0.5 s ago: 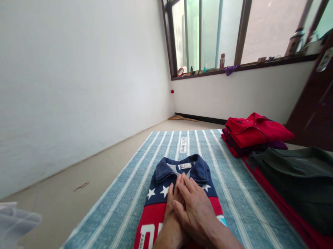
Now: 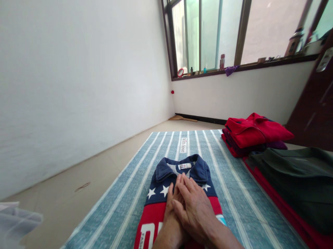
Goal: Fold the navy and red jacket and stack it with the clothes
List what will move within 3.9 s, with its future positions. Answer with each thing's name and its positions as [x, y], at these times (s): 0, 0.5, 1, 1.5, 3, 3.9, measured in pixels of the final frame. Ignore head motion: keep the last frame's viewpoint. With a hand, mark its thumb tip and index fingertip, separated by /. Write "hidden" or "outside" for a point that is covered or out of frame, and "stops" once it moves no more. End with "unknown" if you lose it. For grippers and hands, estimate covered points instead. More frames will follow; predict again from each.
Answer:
left hand: [188, 203]/[195, 182] [185, 203]/[193, 182] [193, 204]/[195, 182] [192, 203]/[195, 181] [193, 200]/[187, 176] [165, 191]/[167, 184]
right hand: [177, 202]/[176, 178] [177, 203]/[176, 178] [178, 202]/[177, 180] [177, 202]/[177, 179] [174, 198]/[179, 176] [177, 208]/[177, 188]

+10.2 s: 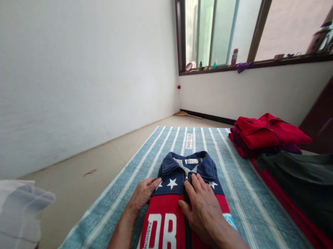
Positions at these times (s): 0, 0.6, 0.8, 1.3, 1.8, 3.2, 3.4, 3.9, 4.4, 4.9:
left hand: [162, 178]/[162, 182] [162, 183]/[159, 189] [162, 184]/[160, 189] [161, 186]/[162, 181] [163, 186]/[164, 188] [164, 182]/[162, 191] stops

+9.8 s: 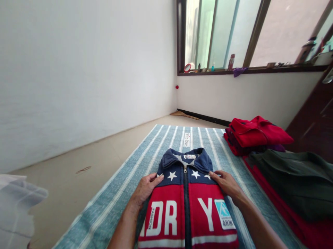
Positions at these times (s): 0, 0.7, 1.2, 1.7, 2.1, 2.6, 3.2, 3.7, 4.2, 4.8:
navy and red jacket with white stars: [186, 193] [186, 191] [185, 190] [184, 187] [201, 180] [320, 157] outside outside outside [325, 169]
left hand: [165, 175]/[163, 181] [166, 176]/[164, 181] [167, 175]/[163, 173] [166, 176]/[162, 170] [174, 170]/[168, 157] [258, 138]/[253, 134] [286, 146]/[279, 145] [287, 148]/[282, 148] [289, 149]/[282, 149] [299, 153]/[293, 162]

